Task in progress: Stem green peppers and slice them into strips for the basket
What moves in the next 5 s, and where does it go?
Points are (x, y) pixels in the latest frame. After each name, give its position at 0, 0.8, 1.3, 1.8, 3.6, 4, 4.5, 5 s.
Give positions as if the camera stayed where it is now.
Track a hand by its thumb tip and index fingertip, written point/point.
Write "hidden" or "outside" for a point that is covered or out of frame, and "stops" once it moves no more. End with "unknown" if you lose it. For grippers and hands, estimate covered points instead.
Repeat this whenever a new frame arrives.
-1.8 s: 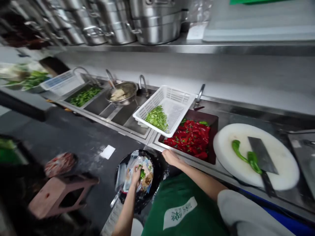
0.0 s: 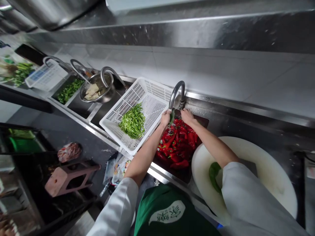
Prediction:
steel cleaver with black handle: (250, 168) (237, 175) (241, 165) (262, 173) (214, 176) (209, 177) (219, 177) (246, 194)
thick green pepper: (231, 193) (231, 193) (231, 193) (235, 192) outside stops
short green pepper piece: hidden (207, 169) (203, 194) (258, 203) stops
right hand: (182, 115)/(180, 113) (244, 207)/(247, 201) (239, 223)/(249, 209) outside outside/(235, 222) outside/(227, 221) outside/(239, 229) outside

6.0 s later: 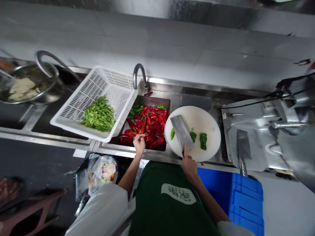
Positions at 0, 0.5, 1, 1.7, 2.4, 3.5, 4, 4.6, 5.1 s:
steel cleaver with black handle: (182, 133) (211, 141) (220, 146) (221, 145) (210, 143) (205, 142) (204, 142) (200, 138) (198, 138)
long curved green pepper: (173, 132) (179, 129) stops
thick green pepper: (192, 137) (192, 137) (199, 139) (206, 142) (198, 138) (194, 139) stops
left hand: (142, 137)/(146, 136) (174, 127)/(177, 128) (204, 139)/(199, 137) (206, 141)/(206, 135) (199, 143)/(200, 141) (197, 138)/(196, 138) stops
right hand: (186, 159)/(186, 145) (207, 165)/(213, 154) (219, 169)/(219, 159) (227, 168)/(222, 158) (221, 159)/(217, 159) (222, 158)/(216, 153) (217, 155)/(214, 152) (212, 152)/(210, 150) (207, 151)/(206, 149)

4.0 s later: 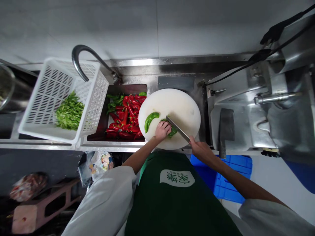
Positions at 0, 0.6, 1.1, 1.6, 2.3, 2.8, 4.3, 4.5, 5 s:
steel cleaver with black handle: (179, 130) (174, 126) (172, 127) (175, 129) (171, 126) (171, 127) (178, 129) (176, 127) (178, 126)
short green pepper piece: (173, 130) (173, 130) (172, 129) (173, 128) (174, 127) (174, 126) (181, 122) stops
right hand: (190, 143)/(189, 140) (185, 140)/(185, 138) (181, 139)/(181, 137) (185, 144)/(186, 142) (181, 139)/(182, 137) (180, 139)/(181, 137) (187, 145)/(188, 143) (184, 145)/(185, 142) (187, 143)/(188, 141)

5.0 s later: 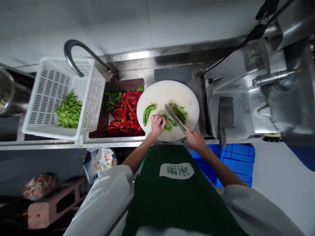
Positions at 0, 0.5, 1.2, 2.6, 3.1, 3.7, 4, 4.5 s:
steel cleaver with black handle: (176, 118) (172, 119) (176, 121) (174, 122) (172, 128) (166, 124) stops
thick green pepper: (167, 124) (166, 127) (165, 129) (161, 128) stops
left hand: (165, 119)/(165, 120) (167, 119)/(168, 120) (165, 119)/(166, 120) (154, 123)/(155, 122) (164, 128)/(165, 127) (161, 127)/(163, 126) stops
right hand: (186, 133)/(187, 132) (185, 136)/(183, 129) (187, 136)/(188, 134) (182, 137)/(184, 137) (182, 141)/(183, 141) (174, 137)/(174, 133) (173, 137)/(174, 134) (175, 141)/(176, 138)

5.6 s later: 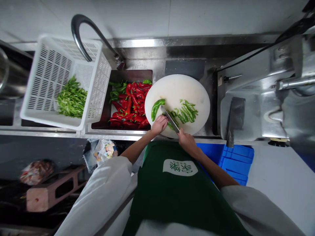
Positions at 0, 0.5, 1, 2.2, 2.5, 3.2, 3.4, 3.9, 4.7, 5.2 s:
steel cleaver with black handle: (170, 120) (178, 122) (176, 121) (176, 122) (176, 123) (176, 123) (173, 120) (180, 121) (173, 121) (172, 120)
thick green pepper: (169, 123) (173, 122) (174, 120) (176, 119) (177, 119) (177, 119) (176, 119) (181, 116) (177, 118) (177, 118)
right hand: (180, 136)/(181, 134) (188, 135)/(190, 135) (186, 137)/(186, 135) (184, 137)/(184, 134) (183, 137)/(184, 135) (186, 139)/(187, 137) (183, 136)/(183, 134) (188, 134)/(190, 134) (184, 136)/(185, 135) (183, 135)/(184, 135)

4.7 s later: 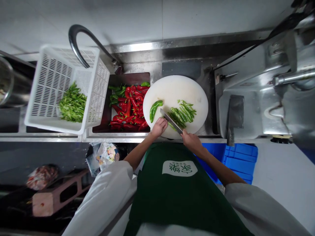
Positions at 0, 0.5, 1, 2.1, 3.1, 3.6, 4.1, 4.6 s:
steel cleaver with black handle: (172, 121) (170, 120) (171, 121) (189, 119) (193, 120) (189, 122) (165, 120) (171, 121)
long curved green pepper: (155, 109) (155, 109) (155, 109) (155, 109) (155, 109) (158, 110) (158, 118) (158, 118)
thick green pepper: (176, 118) (176, 118) (176, 118) (179, 118) (181, 118) (185, 110) (183, 113) (183, 113)
left hand: (168, 123)/(169, 122) (168, 124)/(170, 123) (168, 124)/(169, 123) (183, 117)/(184, 118) (175, 115)/(176, 115) (157, 114)/(156, 111) (129, 111)/(131, 108) (123, 115)/(127, 114)
right hand: (183, 135)/(184, 135) (182, 135)/(183, 135) (181, 135)/(182, 135) (197, 134)/(198, 133) (204, 138)/(205, 139) (198, 135)/(199, 136) (177, 142)/(172, 130) (176, 146)/(173, 132)

